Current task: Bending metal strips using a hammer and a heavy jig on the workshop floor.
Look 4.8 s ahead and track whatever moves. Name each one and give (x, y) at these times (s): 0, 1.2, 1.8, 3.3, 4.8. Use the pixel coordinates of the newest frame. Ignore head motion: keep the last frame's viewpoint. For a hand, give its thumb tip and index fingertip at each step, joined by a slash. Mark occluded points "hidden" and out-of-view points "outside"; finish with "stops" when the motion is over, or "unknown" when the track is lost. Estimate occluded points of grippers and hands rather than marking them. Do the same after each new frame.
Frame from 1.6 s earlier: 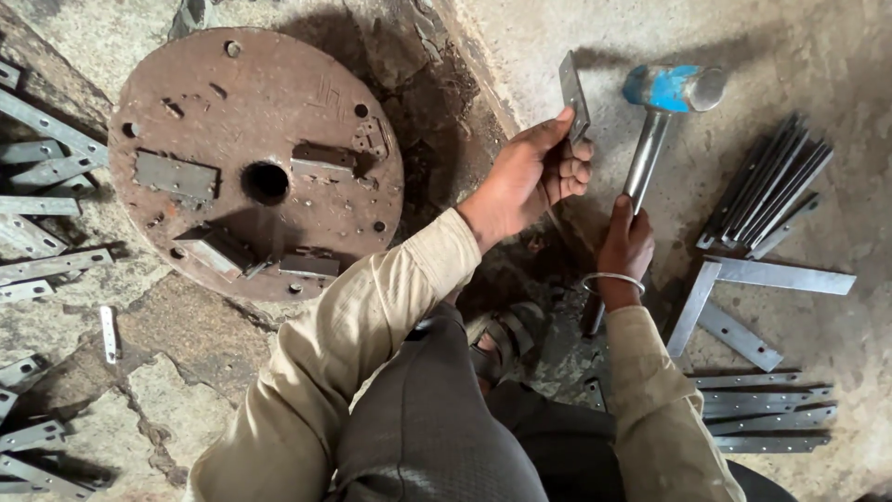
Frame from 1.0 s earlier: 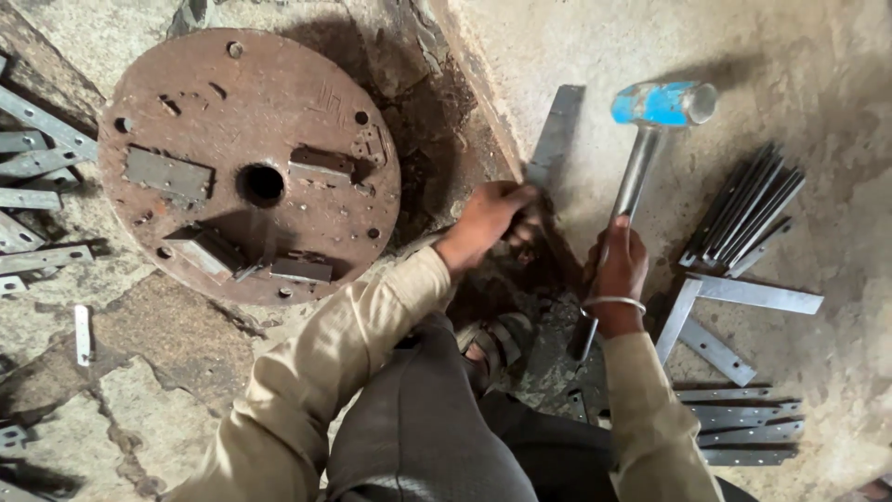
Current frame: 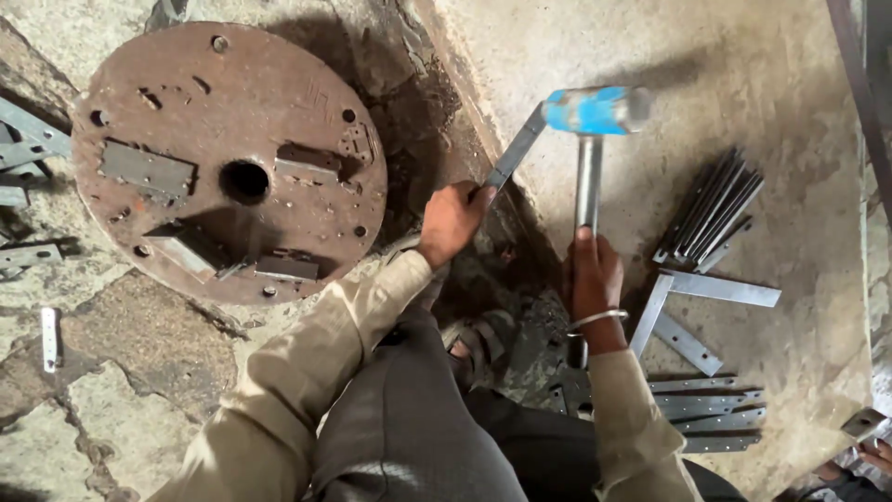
blue-headed hammer with steel handle: (588, 179) (601, 166) (607, 170) (605, 191) (670, 189)
flat metal strip with holes: (517, 148) (550, 142) (595, 71) (516, 158) (530, 143)
left hand: (493, 188)/(479, 197) (542, 160)/(553, 164) (574, 102)/(565, 92) (496, 187)/(472, 197) (509, 187)/(495, 195)
right hand: (586, 229)/(574, 254) (587, 210)/(580, 225) (590, 212)/(579, 232) (589, 245)/(577, 270) (634, 249)/(608, 255)

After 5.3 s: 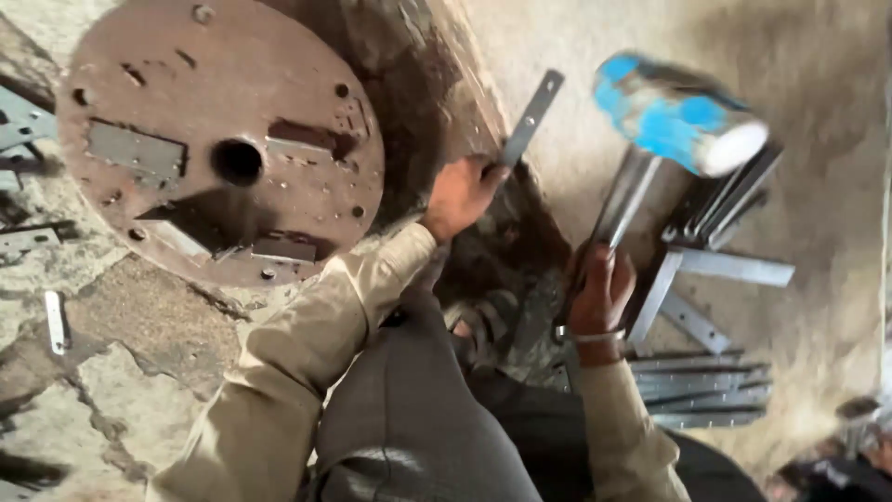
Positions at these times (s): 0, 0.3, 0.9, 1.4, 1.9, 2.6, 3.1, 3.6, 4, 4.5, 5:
blue-headed hammer with steel handle: (633, 184) (573, 191) (597, 170) (602, 170) (599, 171) (577, 176) (582, 179) (635, 153) (612, 159) (620, 154) (622, 152)
flat metal strip with holes: (528, 123) (513, 158) (548, 134) (553, 129) (499, 144) (537, 99) (519, 136) (525, 126) (531, 142) (564, 113) (562, 110)
left hand: (502, 182)/(487, 188) (492, 197)/(476, 205) (536, 152)/(555, 169) (541, 143)/(565, 161) (465, 187)/(479, 204) (512, 144)/(501, 182) (494, 170)/(485, 209) (494, 176)/(480, 198) (507, 172)/(508, 186) (556, 135)/(563, 158) (551, 128)/(568, 156)
right hand: (600, 262)/(578, 276) (578, 238)/(568, 263) (587, 217)/(578, 236) (589, 216)/(579, 232) (588, 217)/(578, 236) (580, 234)/(572, 255) (570, 231)/(568, 252) (606, 204)/(609, 230) (602, 204)/(627, 209) stops

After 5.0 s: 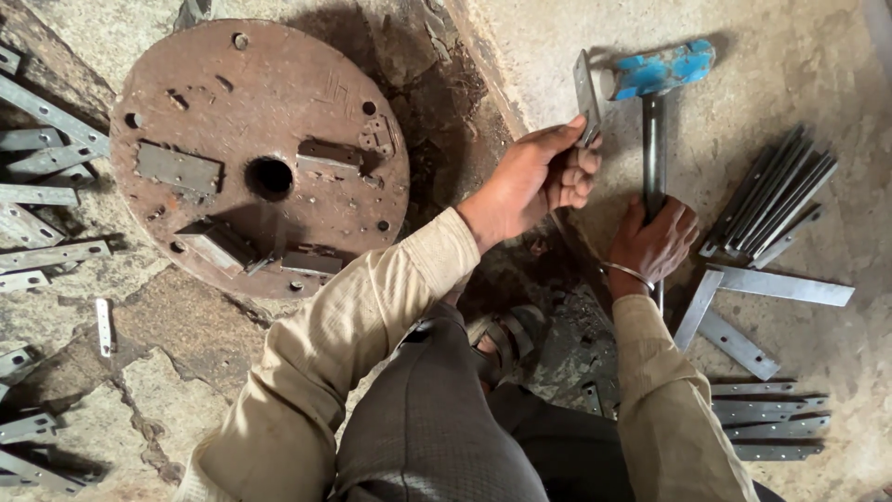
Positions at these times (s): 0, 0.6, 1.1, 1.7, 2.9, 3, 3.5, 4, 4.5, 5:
blue-headed hammer with steel handle: (654, 145) (694, 180) (666, 156) (653, 151) (657, 139) (657, 139) (658, 140) (656, 140) (657, 137) (657, 154)
flat metal strip with holes: (587, 99) (538, 112) (536, 123) (550, 140) (575, 111) (575, 117) (581, 129) (589, 123) (569, 130) (541, 122)
left hand: (575, 118)/(592, 148) (514, 148)/(515, 180) (511, 160)/(505, 192) (522, 163)/(538, 172) (565, 123)/(586, 146) (563, 122)/(582, 145) (556, 106)/(576, 138) (558, 88)/(588, 149) (561, 138)/(576, 161) (509, 149)/(501, 182)
right hand: (636, 198)/(663, 204) (645, 243)/(622, 247) (627, 223)/(604, 244) (628, 201)/(624, 229) (636, 188)/(623, 215) (636, 189)/(623, 214) (637, 188)/(623, 213) (636, 188)/(624, 215) (636, 189)/(622, 215) (651, 216)/(632, 244)

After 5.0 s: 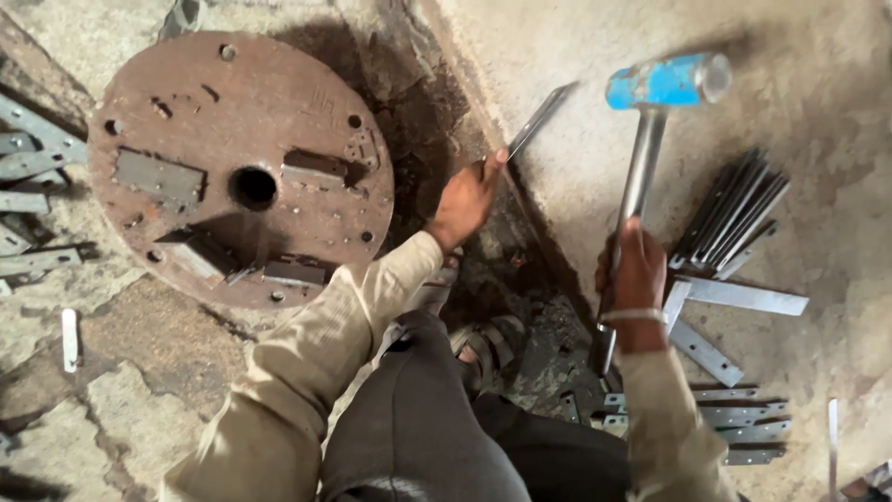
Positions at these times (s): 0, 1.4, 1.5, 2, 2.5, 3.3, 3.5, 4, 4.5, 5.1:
blue-headed hammer with steel handle: (644, 159) (636, 131) (636, 127) (639, 131) (637, 132) (613, 215) (682, 244) (649, 230) (612, 197) (643, 151)
flat metal strip with holes: (532, 127) (533, 157) (539, 158) (571, 132) (561, 137) (527, 121) (524, 129) (522, 135) (507, 143) (531, 162)
left hand: (502, 152)/(492, 185) (509, 183)/(516, 203) (523, 168)/(538, 202) (544, 111)/(566, 152) (548, 132)/(556, 155) (500, 168)/(487, 176) (500, 168)/(489, 192) (489, 185)/(482, 194) (478, 197)/(464, 204) (514, 180)/(520, 202)
right hand: (639, 219)/(620, 246) (626, 193)/(641, 200) (622, 192)/(639, 195) (621, 193)/(643, 190) (614, 190)/(637, 194) (592, 264)/(579, 280) (634, 278)/(607, 268) (614, 259)/(606, 264) (607, 233)/(600, 247) (634, 197)/(649, 208)

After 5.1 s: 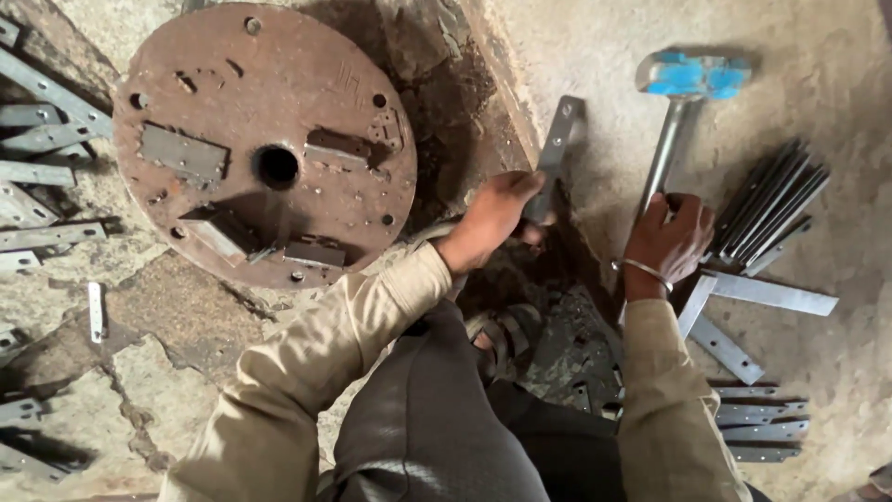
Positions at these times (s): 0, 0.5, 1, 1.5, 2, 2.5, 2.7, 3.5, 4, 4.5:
blue-headed hammer with steel handle: (666, 146) (667, 142) (668, 141) (670, 141) (666, 140) (667, 139) (667, 139) (665, 141) (664, 181) (638, 170)
flat metal strip with holes: (552, 153) (588, 131) (588, 133) (551, 153) (569, 143) (579, 129) (578, 130) (536, 148) (542, 134) (536, 140)
left hand: (534, 171)/(538, 194) (565, 111)/(580, 136) (565, 110)/(587, 151) (545, 149)/(548, 179) (562, 137)/(569, 172) (568, 130)/(583, 175) (568, 131)/(583, 174) (516, 159)/(541, 197) (522, 148)/(525, 175) (516, 154)/(510, 182)
right hand: (654, 193)/(670, 205) (648, 196)/(655, 196) (649, 196)/(655, 197) (648, 195)/(652, 199) (648, 194)/(653, 198) (651, 194)/(652, 199) (652, 195)/(652, 201) (638, 194)/(649, 208) (635, 233)/(619, 252) (624, 222)/(609, 237)

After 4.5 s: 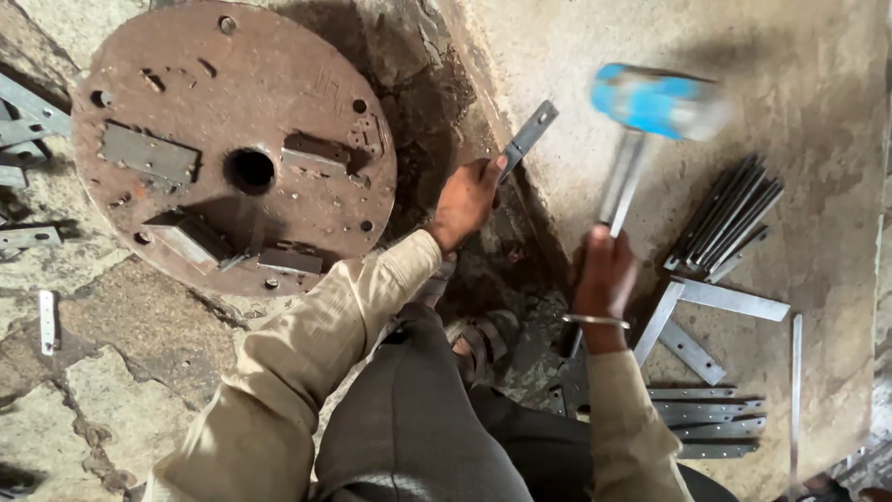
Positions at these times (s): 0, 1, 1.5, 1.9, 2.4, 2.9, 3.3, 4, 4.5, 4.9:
blue-headed hammer with steel handle: (623, 176) (637, 170) (637, 170) (631, 164) (598, 183) (615, 160) (628, 172) (594, 194) (615, 175) (614, 159)
flat metal strip with holes: (521, 142) (543, 143) (565, 135) (520, 157) (520, 153) (518, 147) (522, 128) (577, 80) (521, 146) (519, 149)
left hand: (502, 155)/(494, 183) (535, 150)/(546, 169) (550, 136)/(570, 161) (505, 167)/(509, 193) (499, 162)/(495, 194) (504, 164)/(495, 196) (463, 178)/(487, 134) (576, 97)/(569, 77) (499, 162)/(500, 187) (492, 163)/(496, 186)
right hand: (606, 225)/(590, 240) (671, 244)/(694, 254) (658, 270)/(687, 285) (603, 185)/(634, 183) (581, 206)/(581, 221) (601, 199)/(589, 216) (608, 209)/(599, 220) (581, 211)/(573, 225) (601, 216)/(589, 225) (604, 189)/(586, 206)

